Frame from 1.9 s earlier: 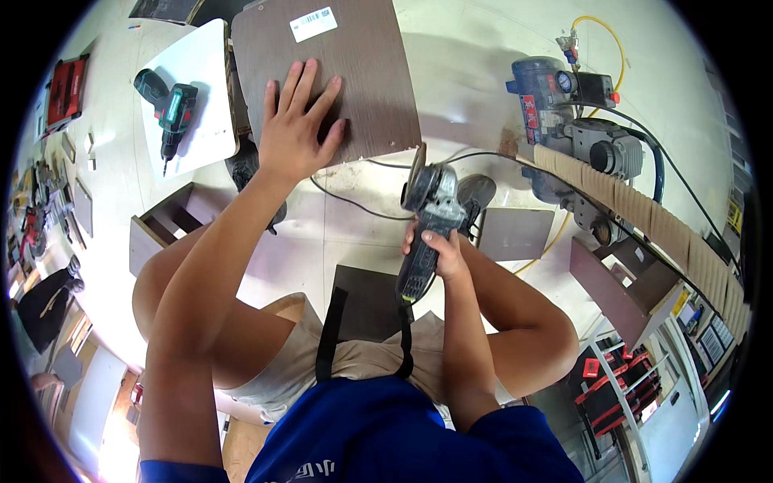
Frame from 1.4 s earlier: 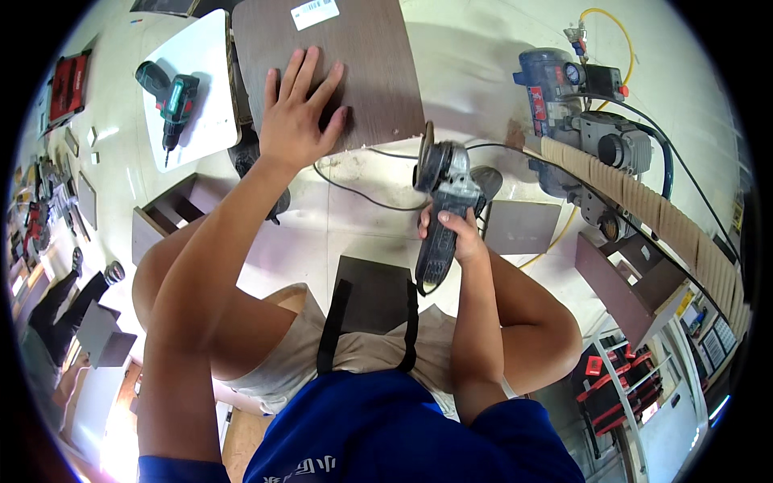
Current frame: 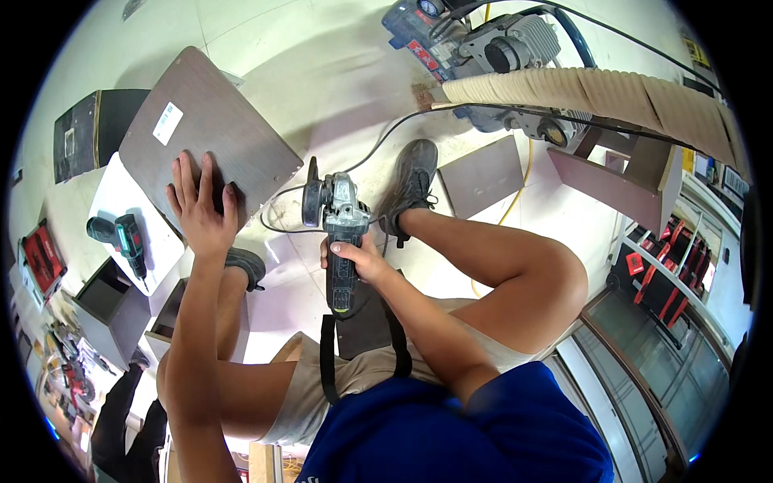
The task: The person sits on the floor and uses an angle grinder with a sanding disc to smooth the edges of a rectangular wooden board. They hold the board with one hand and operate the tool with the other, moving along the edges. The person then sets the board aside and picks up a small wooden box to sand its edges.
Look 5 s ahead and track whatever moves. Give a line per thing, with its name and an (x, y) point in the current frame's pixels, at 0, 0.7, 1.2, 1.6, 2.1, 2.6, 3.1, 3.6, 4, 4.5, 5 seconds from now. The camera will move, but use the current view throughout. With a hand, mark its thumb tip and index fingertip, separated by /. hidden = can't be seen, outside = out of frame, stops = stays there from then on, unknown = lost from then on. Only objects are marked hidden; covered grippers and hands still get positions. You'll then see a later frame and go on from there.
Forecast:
angle grinder with sanding disc: (342, 229) (337, 232) (342, 233) (342, 233) (338, 234) (338, 224) (360, 206) (366, 185) (365, 203) (359, 220) (341, 223)
brown wooden board with white label: (210, 142) (205, 145) (205, 151) (206, 156) (205, 156) (206, 152) (196, 149) (198, 139) (199, 138) stops
right hand: (332, 247)/(329, 232) (329, 250)/(324, 244) (337, 246)/(328, 242) (339, 250)/(330, 236) (330, 251)/(323, 242) (329, 240)/(322, 238) (356, 216)/(344, 205) (358, 195)/(353, 189) (359, 208)/(352, 206) (352, 234)/(346, 225) (335, 243)/(329, 231)

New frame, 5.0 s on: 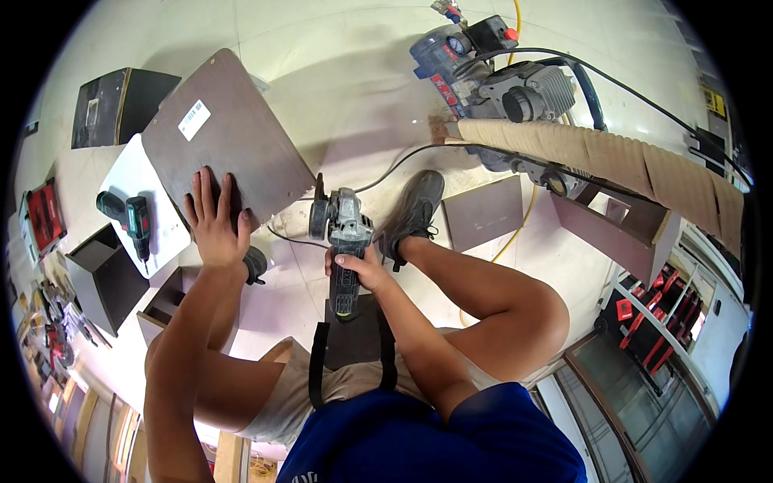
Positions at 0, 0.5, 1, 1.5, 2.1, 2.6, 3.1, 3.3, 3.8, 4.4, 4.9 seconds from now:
angle grinder with sanding disc: (347, 242) (360, 242) (365, 231) (366, 235) (341, 246) (334, 252) (335, 240) (341, 250) (337, 249) (338, 247) (335, 253)
brown wooden board with white label: (227, 145) (224, 155) (229, 157) (228, 158) (229, 152) (231, 149) (231, 143) (229, 147) (231, 160) (232, 165) (231, 169)
right hand: (338, 260)/(334, 247) (354, 259)/(348, 256) (363, 247)/(356, 242) (363, 251)/(356, 243) (331, 258)/(325, 254) (322, 268)/(317, 252) (324, 257)/(318, 250) (332, 265)/(324, 260) (327, 264)/(321, 251) (331, 256)/(325, 239) (328, 263)/(319, 254)

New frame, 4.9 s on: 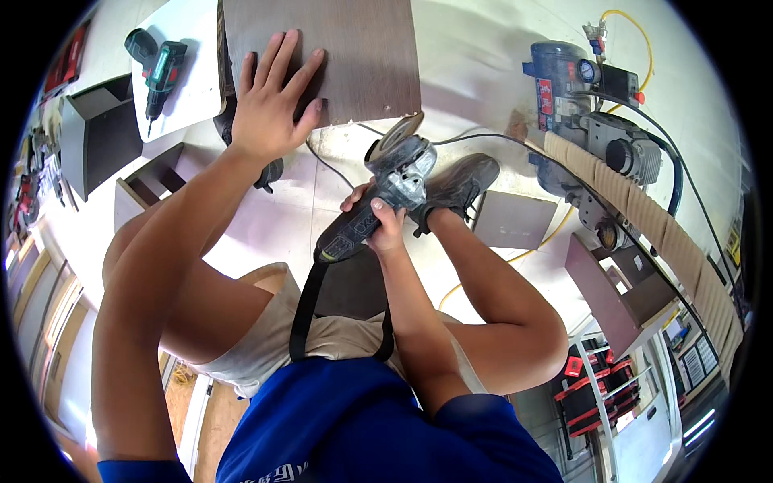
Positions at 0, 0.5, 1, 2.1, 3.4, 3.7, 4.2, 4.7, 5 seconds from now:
angle grinder with sanding disc: (384, 193) (390, 192) (414, 178) (440, 185) (429, 187) (426, 190) (429, 183) (406, 190) (402, 191)
brown wooden board with white label: (321, 48) (320, 46) (325, 42) (334, 25) (331, 26) (325, 30) (325, 37) (321, 43) (321, 45)
right hand: (375, 201)/(364, 186) (380, 203)/(377, 182) (408, 191)/(397, 173) (431, 197)/(423, 186) (420, 203)/(409, 191) (418, 203)/(406, 193) (420, 194)/(408, 176) (399, 201)/(389, 182) (391, 202)/(385, 185)

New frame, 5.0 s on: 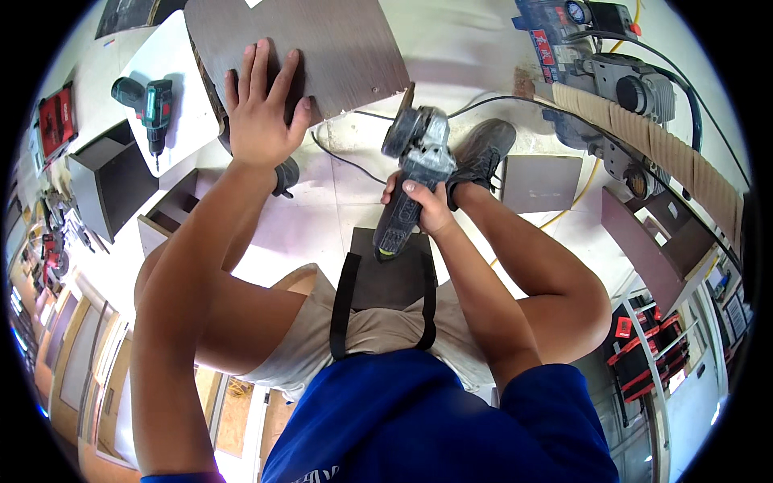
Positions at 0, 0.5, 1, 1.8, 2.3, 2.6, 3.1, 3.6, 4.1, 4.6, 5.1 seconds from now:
angle grinder with sanding disc: (417, 171) (415, 164) (400, 175) (388, 166) (395, 162) (404, 164) (416, 150) (415, 156) (411, 163) (421, 156) (423, 153)
brown wooden board with white label: (297, 46) (298, 45) (297, 39) (303, 27) (309, 26) (315, 33) (320, 38) (320, 36) (319, 41) stops
left hand: (306, 98)/(299, 53) (304, 100)/(300, 53) (298, 100)/(291, 54) (294, 94)/(287, 49) (302, 97)/(289, 50) (321, 95)/(308, 48) (334, 91)/(318, 45) stops
right hand: (407, 184)/(399, 168) (403, 175)/(394, 158) (385, 190)/(375, 180) (371, 183)/(371, 163) (380, 172)/(376, 156) (397, 176)/(385, 157) (406, 164)/(396, 143) (404, 170)/(394, 149) (402, 175)/(392, 152) (410, 169)/(402, 149) (413, 162)/(403, 142)

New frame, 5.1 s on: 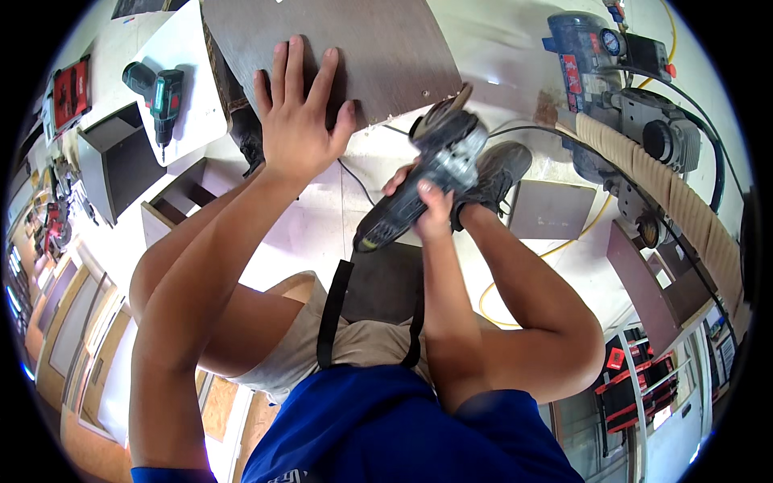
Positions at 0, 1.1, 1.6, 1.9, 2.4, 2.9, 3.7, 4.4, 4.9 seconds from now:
angle grinder with sanding disc: (432, 175) (423, 181) (481, 167) (484, 169) (476, 170) (441, 191) (465, 163) (439, 198) (531, 244)
brown wooden board with white label: (331, 48) hidden (335, 36) (337, 32) (334, 34) (331, 40) (355, 21) (356, 37) (378, 24)
right hand: (421, 185)/(413, 161) (411, 195)/(406, 174) (474, 179)/(460, 166) (474, 181)/(463, 161) (467, 188)/(456, 167) (429, 201)/(419, 188) (453, 180)/(448, 159) (421, 211)/(418, 192) (537, 235)/(525, 221)

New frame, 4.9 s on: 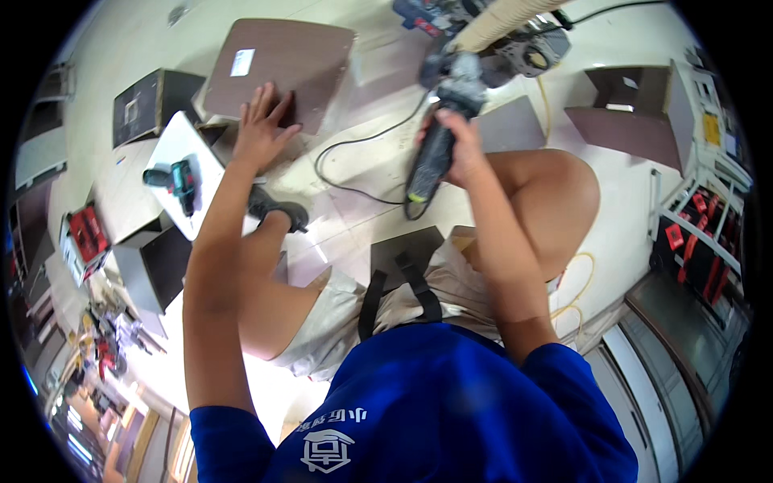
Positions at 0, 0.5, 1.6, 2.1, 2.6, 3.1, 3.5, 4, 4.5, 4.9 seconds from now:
angle grinder with sanding disc: (447, 124) (411, 125) (430, 88) (440, 86) (439, 58) (402, 41) (392, 30) (399, 30) (376, 28) (371, 41)
brown wooden board with white label: (280, 75) (303, 46) (297, 94) (296, 44) (289, 47) stops
left hand: (296, 127)/(287, 93) (339, 84)/(326, 59) (292, 160)/(293, 135) (267, 105)/(281, 70) (387, 138)/(403, 119) (370, 121)/(383, 115) (316, 112)/(320, 117) (395, 137)/(397, 106) (380, 148)/(374, 117) (395, 138)/(382, 121)
right hand: (438, 112)/(433, 117) (402, 125)/(396, 131) (427, 86)/(422, 80) (440, 75)/(427, 70) (444, 36)/(414, 43) (399, 21)/(383, 31) (373, 14)/(375, 25) (379, 6)/(375, 17) (360, 1)/(359, 15) (353, 21)/(357, 26)

